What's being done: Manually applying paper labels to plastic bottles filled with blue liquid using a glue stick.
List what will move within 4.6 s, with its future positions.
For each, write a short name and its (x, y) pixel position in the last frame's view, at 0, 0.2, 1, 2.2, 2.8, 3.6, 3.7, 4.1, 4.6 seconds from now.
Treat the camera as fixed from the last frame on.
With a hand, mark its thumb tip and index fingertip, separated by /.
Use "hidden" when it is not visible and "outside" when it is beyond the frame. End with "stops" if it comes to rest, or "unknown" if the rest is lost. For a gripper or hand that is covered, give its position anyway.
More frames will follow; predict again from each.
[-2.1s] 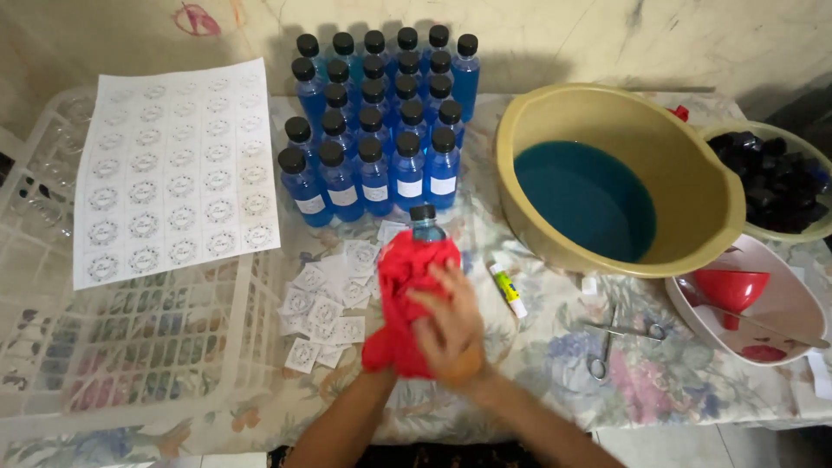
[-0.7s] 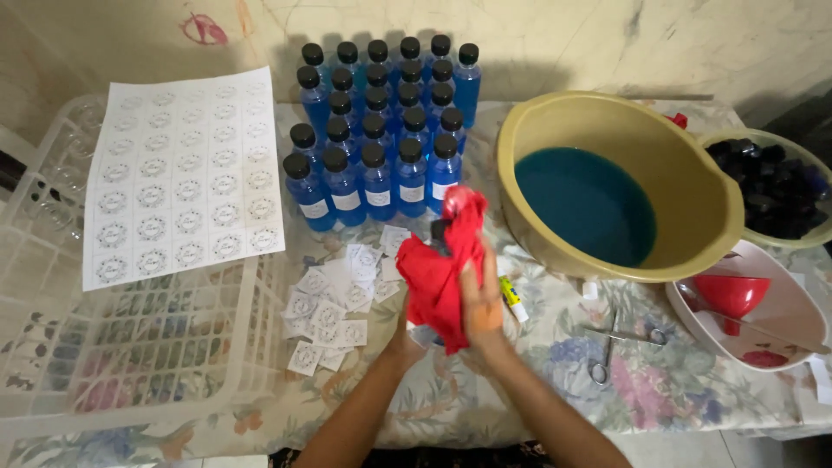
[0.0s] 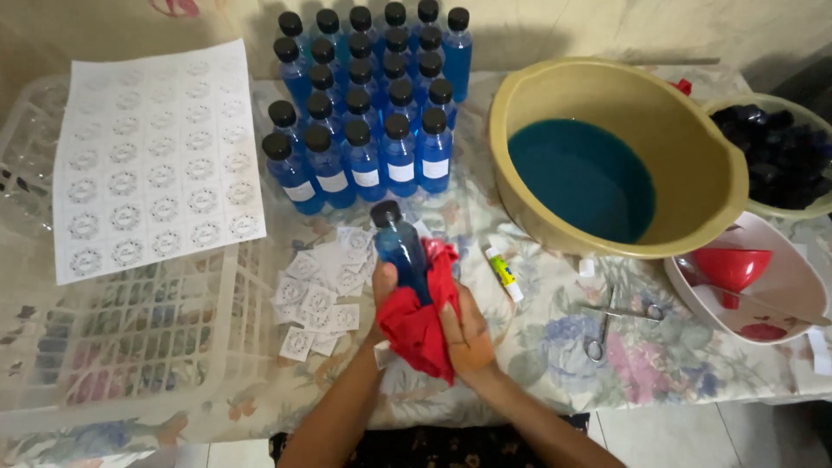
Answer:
bottle of blue liquid with black cap: (402, 257) (404, 269) (428, 267) stops
red cloth: (421, 322) (490, 338) (611, 320) stops
yellow and white glue stick: (504, 274) (504, 274) (504, 274) (560, 307) (555, 317) (542, 319) (541, 318) (539, 331) (510, 349)
small white paper label: hidden hidden hidden hidden (342, 241) (324, 252) (332, 253) (380, 283) (455, 324)
small white paper label: hidden hidden hidden hidden hidden (349, 276) (366, 296) stops
left hand: (391, 263)/(409, 239) (393, 272)/(402, 248) (428, 280)/(417, 230) (363, 251)/(353, 245) (328, 243)/(330, 236) (330, 251)/(326, 238) (330, 255)/(330, 246) (382, 293)/(389, 267) (466, 335)/(481, 299)
right hand: (448, 303)/(444, 279) (513, 326)/(513, 316) (535, 314)/(535, 290) (552, 325)/(555, 293) (543, 331)/(547, 310) (533, 331)/(538, 307) (533, 332)/(540, 304) (517, 342)/(545, 314) (485, 348)/(525, 336)

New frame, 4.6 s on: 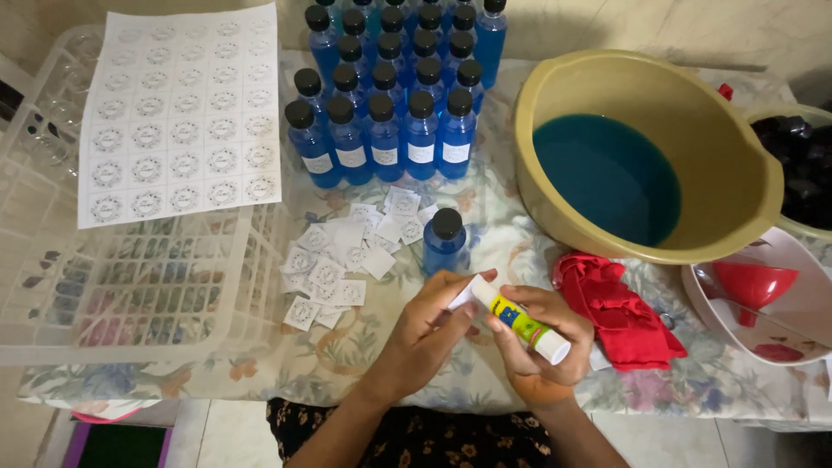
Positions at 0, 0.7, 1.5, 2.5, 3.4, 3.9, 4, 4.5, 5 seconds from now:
yellow and white glue stick: (519, 320) (562, 294) (506, 301) (507, 303) (492, 290) (479, 300) stops
small white paper label: (464, 294) (460, 283) (459, 273) (459, 274) (456, 283) (458, 272) stops
left hand: (474, 306)/(493, 272) (449, 285)/(479, 257) (447, 285)/(475, 253) (446, 284)/(476, 253) (456, 292)/(481, 259) (421, 281)/(476, 254) (420, 280)/(478, 257) (413, 278)/(470, 248) (415, 277)/(471, 250)
right hand: (492, 322)/(534, 312) (537, 300)/(575, 277) (490, 303)/(509, 292) (492, 307)/(507, 293) (478, 292)/(495, 280) (466, 303)/(483, 289) (467, 297)/(484, 283) (468, 301)/(485, 287) (464, 304)/(479, 291)

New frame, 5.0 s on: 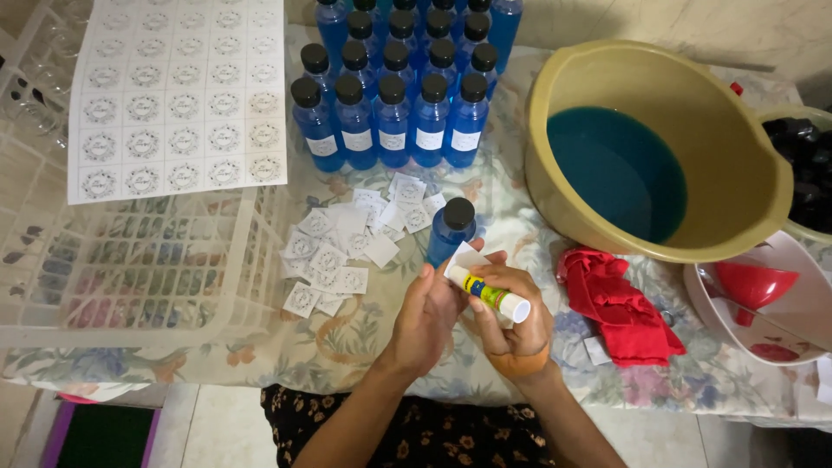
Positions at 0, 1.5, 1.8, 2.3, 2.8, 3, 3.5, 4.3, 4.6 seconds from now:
yellow and white glue stick: (490, 294) (491, 291) (501, 275) (505, 276) (493, 276) (487, 282) (497, 272) (504, 283) (498, 291)
left hand: (424, 267)/(481, 242) (447, 272)/(476, 242) (455, 270)/(479, 247) (453, 267)/(477, 245) (453, 271)/(476, 247) (452, 277)/(478, 246) (454, 278)/(478, 248) (447, 263)/(476, 243) (439, 262)/(473, 239)
right hand: (475, 297)/(490, 283) (476, 290)/(493, 277) (488, 276)/(506, 266) (491, 274)/(509, 264) (477, 275)/(494, 262) (475, 281)/(490, 268) (482, 271)/(495, 257) (489, 282)/(501, 270) (483, 291)/(494, 280)

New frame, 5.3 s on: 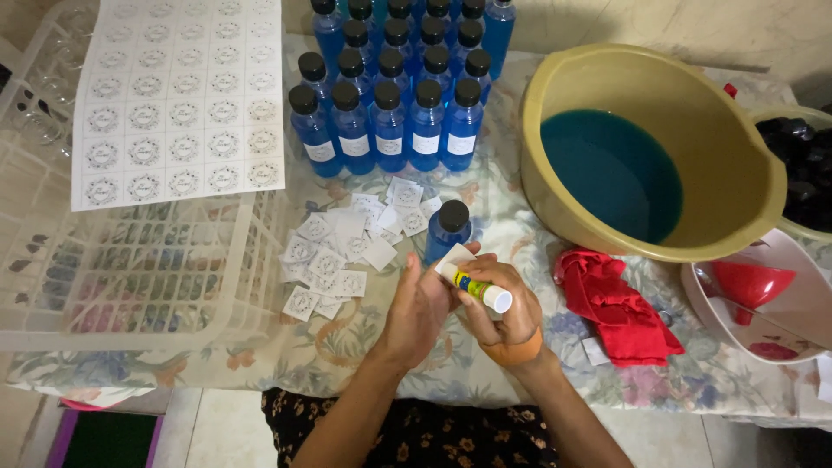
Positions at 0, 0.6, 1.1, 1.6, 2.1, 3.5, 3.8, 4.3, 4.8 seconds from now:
bottle of blue liquid with black cap: (449, 231) (449, 231) (449, 231) (449, 231) (448, 234) (445, 266) (447, 265) (450, 266) (465, 268)
yellow and white glue stick: (476, 287) (526, 260) (518, 264) stops
small white paper label: (454, 263) (442, 260) (452, 261) (481, 357) (533, 274) (486, 282) (512, 275) (515, 275) (474, 294)
left hand: (410, 252)/(478, 242) (396, 252)/(462, 240) (424, 260)/(471, 236) (470, 353)/(513, 352) (453, 260)/(420, 205) (424, 259)/(450, 222) (429, 258)/(456, 223) (440, 255)/(457, 221) (455, 256)/(462, 224)
right hand: (464, 290)/(477, 276) (513, 260)/(527, 249) (521, 272)/(516, 271) (488, 351)/(466, 352) (543, 277)/(537, 281) (493, 290)/(499, 287) (508, 286)/(522, 272) (531, 267)/(524, 264) (490, 283)/(480, 263)

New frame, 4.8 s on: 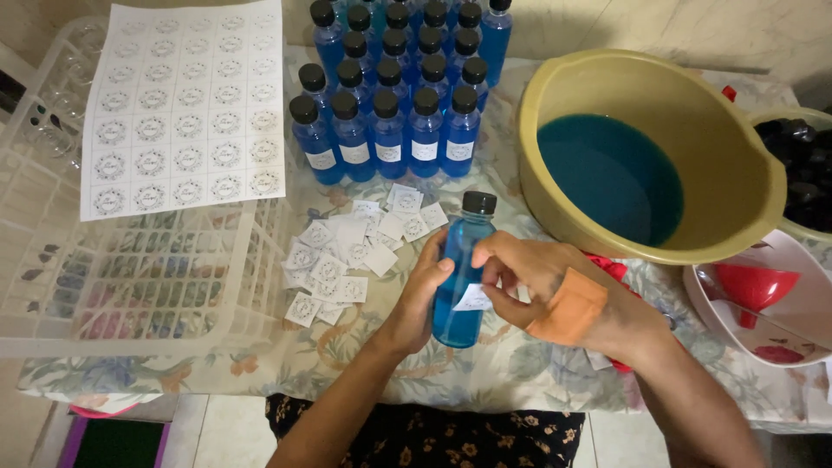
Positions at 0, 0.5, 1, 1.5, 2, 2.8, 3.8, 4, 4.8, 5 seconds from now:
left hand: (454, 261)/(462, 229) (470, 279)/(463, 227) (471, 282)/(460, 225) (463, 273)/(454, 224) (459, 282)/(444, 231) (462, 289)/(454, 236) (453, 290)/(447, 237) (454, 288)/(447, 236) (458, 285)/(437, 229) (455, 285)/(439, 229)
right hand: (489, 286)/(478, 266) (480, 276)/(482, 268) (484, 273)/(472, 247) (475, 267)/(482, 239) (474, 294)/(504, 234) (491, 273)/(485, 238) (495, 266)/(482, 232) (485, 276)/(484, 230) (449, 313)/(475, 234) (465, 291)/(477, 232)

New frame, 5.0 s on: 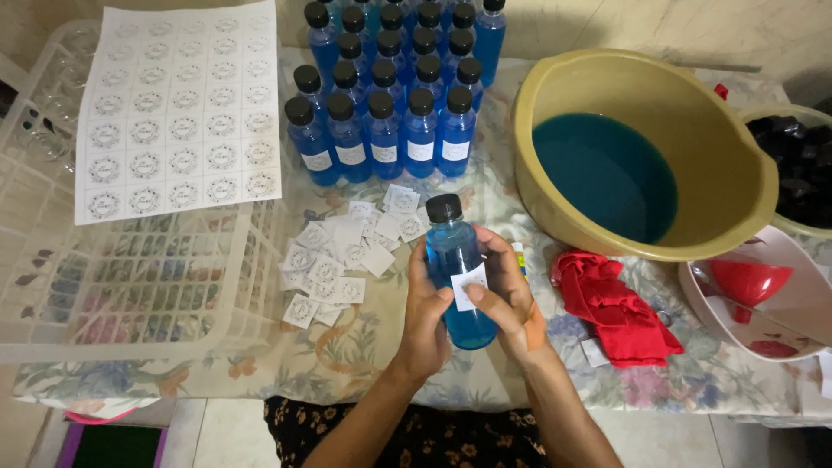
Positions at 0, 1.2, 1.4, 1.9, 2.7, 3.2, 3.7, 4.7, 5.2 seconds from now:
bottle of blue liquid with black cap: (459, 273) (461, 276) (460, 277) (462, 278) (453, 272) (457, 276) (465, 282) (456, 289) (464, 300)
small white paper label: (469, 287) (470, 291) (471, 293) (470, 294) (457, 283) (466, 289) (470, 301) (458, 310) (463, 282)
left hand: (452, 284)/(436, 229) (455, 278)/(441, 232) (452, 277)/(441, 233) (448, 274)/(446, 236) (437, 265)/(437, 232) (446, 271)/(443, 232) (450, 279)/(453, 237) (456, 292)/(453, 249) (471, 330)/(474, 274)
right hand: (463, 291)/(474, 231) (470, 276)/(478, 229) (482, 271)/(479, 229) (495, 265)/(479, 227) (467, 303)/(482, 229) (453, 316)/(479, 233) (486, 295)/(492, 231) (499, 268)/(491, 222) (478, 302)/(477, 267)

